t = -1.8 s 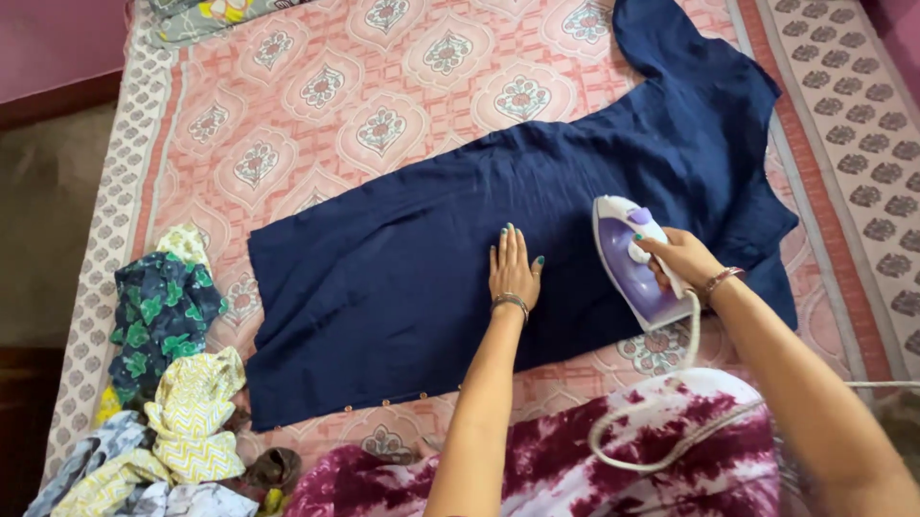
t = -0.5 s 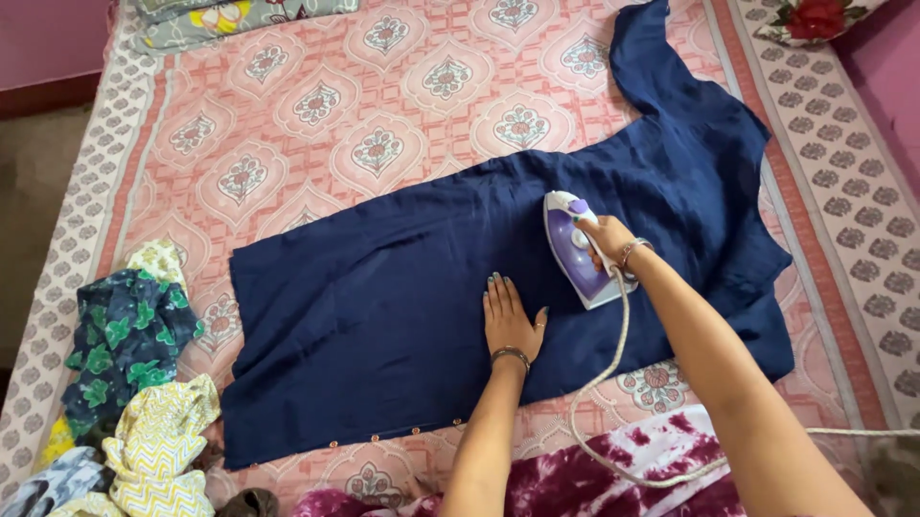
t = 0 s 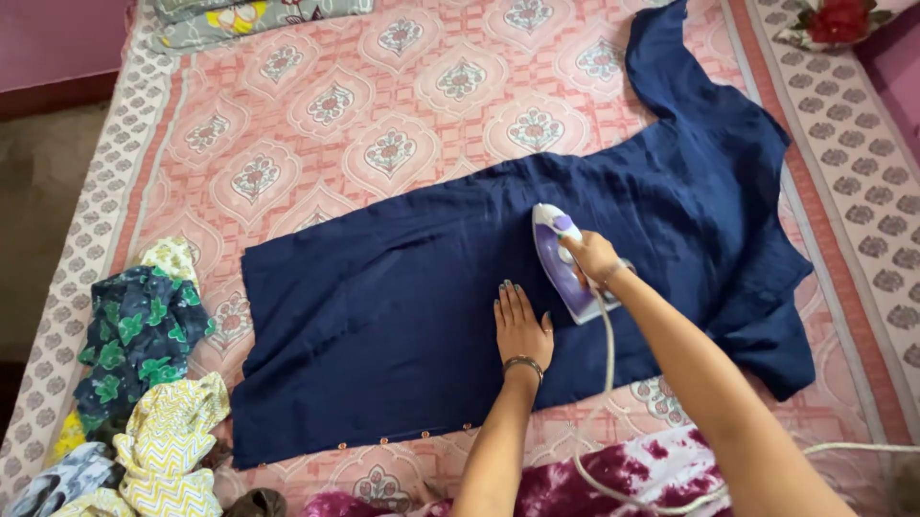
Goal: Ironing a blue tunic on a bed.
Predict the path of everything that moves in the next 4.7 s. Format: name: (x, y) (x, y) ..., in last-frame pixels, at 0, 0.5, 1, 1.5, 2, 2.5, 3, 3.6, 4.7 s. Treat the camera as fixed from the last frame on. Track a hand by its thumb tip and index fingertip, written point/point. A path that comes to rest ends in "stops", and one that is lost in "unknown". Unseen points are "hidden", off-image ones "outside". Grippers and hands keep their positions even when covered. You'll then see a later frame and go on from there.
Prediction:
purple and white iron: (569, 261) (580, 284) (554, 253) (568, 291) (594, 248) (648, 248) (691, 281) (908, 316) outside
navy blue tunic: (520, 284) (520, 284) (520, 284) (520, 284) (520, 284) (520, 284) (520, 284) (546, 273) (533, 307)
left hand: (546, 313)/(514, 285) (535, 313)/(515, 286) (537, 311)/(507, 285) (537, 313)/(501, 284) (555, 313)/(538, 281) (571, 321)/(558, 277) (553, 406)/(557, 359) (413, 394)/(416, 386) (725, 372)/(740, 361)
right hand: (562, 239)/(570, 255) (572, 257)/(580, 275) (544, 227)/(551, 245) (564, 274)/(572, 282) (587, 219)/(600, 245) (642, 221)/(650, 238) (692, 253)/(696, 270) (910, 357)/outside outside

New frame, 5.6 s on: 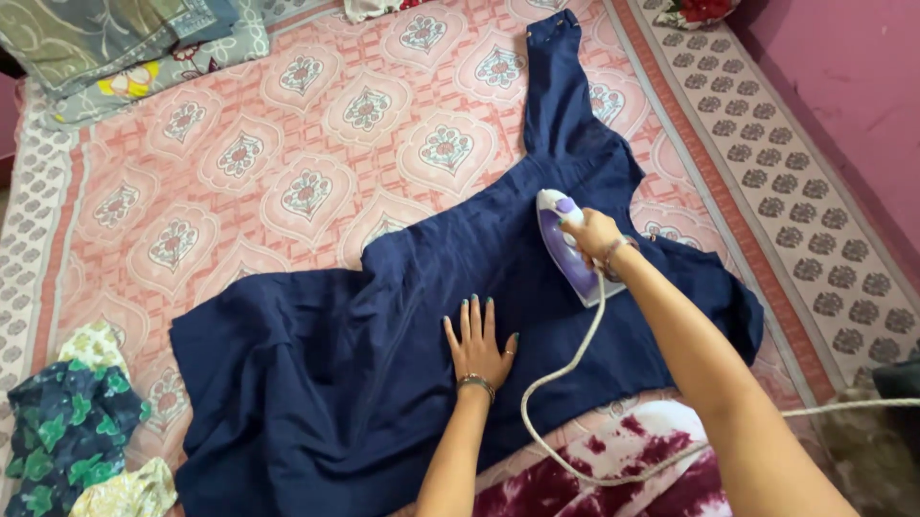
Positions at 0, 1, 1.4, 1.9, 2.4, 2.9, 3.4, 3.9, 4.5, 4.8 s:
purple and white iron: (575, 246) (613, 244) (631, 216) (649, 215) (573, 232) (552, 204) (539, 229) (525, 238) (537, 256) (584, 273)
left hand: (514, 335)/(488, 298) (517, 359)/(513, 326) (516, 359)/(513, 328) (507, 337)/(502, 326) (402, 245)/(385, 234) (368, 250)/(365, 251) (358, 255)/(339, 247) (290, 269)/(268, 262) (512, 339)/(482, 308) (528, 372)/(501, 334)
right hand: (561, 224)/(574, 231) (595, 212)/(609, 220) (621, 188)/(631, 205) (642, 188)/(646, 198) (560, 213)/(573, 220) (539, 188)/(559, 193) (529, 215)/(543, 218) (512, 224)/(528, 231) (520, 239)/(536, 247) (568, 255)/(582, 258)

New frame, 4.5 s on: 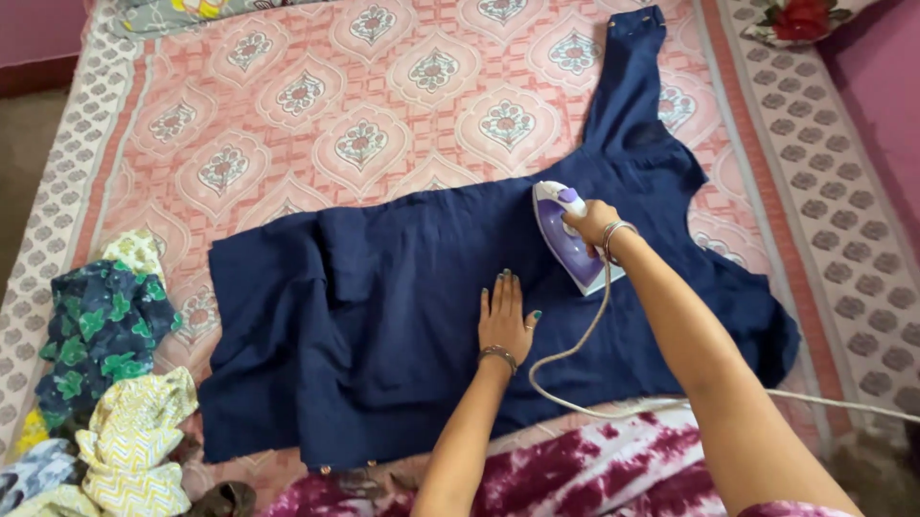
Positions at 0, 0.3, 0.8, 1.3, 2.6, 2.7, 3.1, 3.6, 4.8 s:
purple and white iron: (575, 236) (620, 259) (766, 270) (655, 308) (596, 287) (586, 271) (578, 291) (533, 248) (560, 232)
navy blue tunic: (496, 299) (496, 299) (501, 294) (504, 316) stops
left hand: (537, 311)/(513, 276) (548, 344)/(528, 304) (665, 373)/(675, 358) (614, 395)/(613, 381) (417, 354)/(415, 336) (418, 353)/(417, 336) (437, 353)/(433, 336) (443, 363)/(438, 341) (458, 384)/(450, 353)
right hand: (562, 216)/(575, 227) (607, 238)/(620, 244) (777, 268)/(778, 274) (651, 291)/(657, 296) (583, 263)/(612, 287) (572, 243)/(600, 269) (560, 265)/(591, 293) (515, 219)/(541, 245) (544, 206)/(577, 212)

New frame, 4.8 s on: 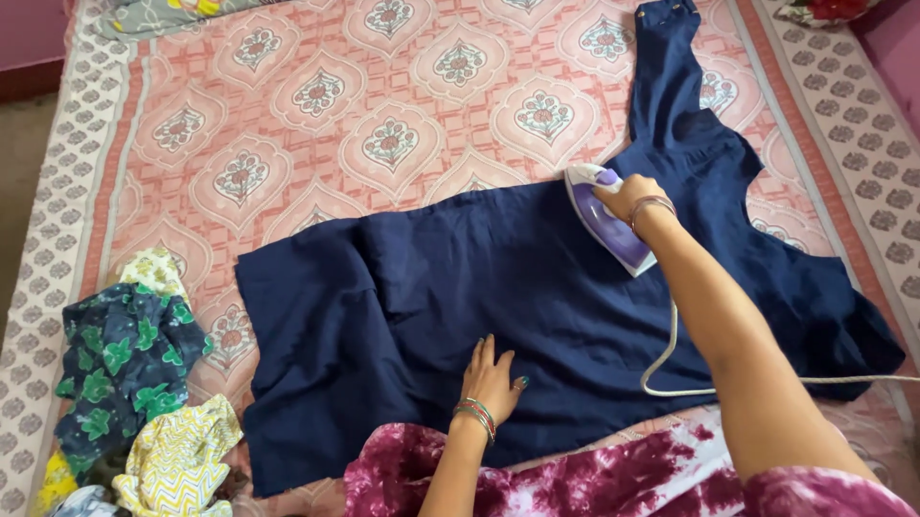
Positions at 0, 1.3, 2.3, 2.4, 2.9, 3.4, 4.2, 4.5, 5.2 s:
purple and white iron: (609, 217) (646, 205) (636, 274) (614, 264) (545, 210) (533, 226) (499, 221) (509, 237) (493, 241)
left hand: (521, 382)/(508, 350) (510, 380)/(496, 340) (512, 380)/(487, 342) (513, 380)/(487, 342) (517, 370)/(492, 338) (524, 369)/(499, 340) (528, 369)/(503, 346) stops
right hand: (593, 190)/(624, 195) (634, 179)/(664, 185) (618, 251)/(650, 269) (596, 243)/(627, 256) (523, 188)/(557, 205) (508, 203)/(547, 221) (474, 202)/(508, 204) (483, 215)/(519, 225) (468, 222)/(500, 237)

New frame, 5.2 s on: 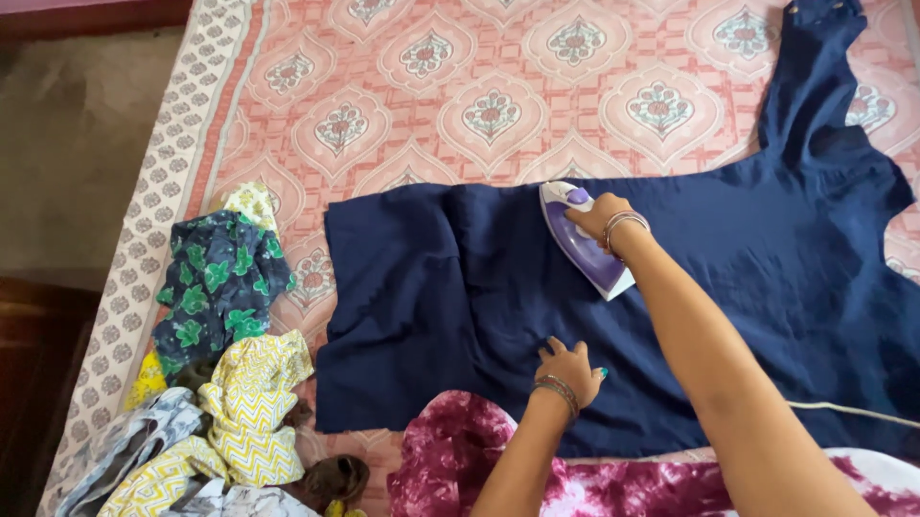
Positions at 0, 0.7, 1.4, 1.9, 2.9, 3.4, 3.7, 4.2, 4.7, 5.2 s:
purple and white iron: (586, 237) (573, 237) (567, 234) (547, 284) (603, 241) (608, 239) (689, 249) (666, 246) (606, 248) (738, 295)
left hand: (601, 373)/(576, 349) (615, 363)/(593, 345) (627, 363)/(606, 337) (537, 308)/(520, 303) (598, 408)/(586, 386) (599, 403)/(584, 383) (598, 407)/(583, 381) (604, 402)/(587, 379) (602, 380)/(593, 360) (579, 416)/(579, 414)
right hand: (564, 212)/(595, 234) (549, 212)/(580, 233) (545, 211)/(575, 230) (524, 265)/(557, 274) (587, 242)/(603, 231) (603, 239)/(614, 226) (688, 247)/(697, 231) (665, 245)/(675, 231) (600, 242)/(622, 228) (744, 296)/(754, 276)

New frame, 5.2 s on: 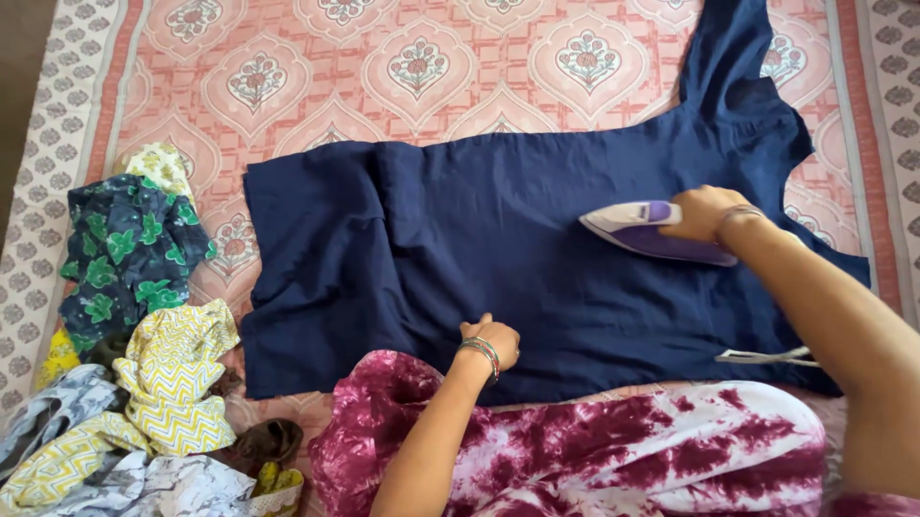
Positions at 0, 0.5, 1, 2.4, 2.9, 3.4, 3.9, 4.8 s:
purple and white iron: (655, 233) (578, 231) (541, 232) (516, 257) (669, 274) (524, 261) (541, 277) (554, 278)
navy blue tunic: (563, 263) (563, 263) (563, 263) (563, 263) (563, 263) (563, 263) (557, 267) (564, 282)
left hand: (514, 352)/(515, 350) (524, 353)/(510, 350) (520, 351)/(508, 347) (525, 359)/(511, 352) (521, 358)/(503, 348) (516, 342)/(494, 338) (419, 264)/(415, 275) (395, 270)/(403, 271)
right hand: (660, 232)/(670, 215) (580, 235)/(588, 218) (529, 230)/(551, 215) (513, 260)/(530, 242) (672, 280)/(683, 258) (522, 264)/(541, 249) (544, 285)/(559, 269) (552, 284)/(569, 271)

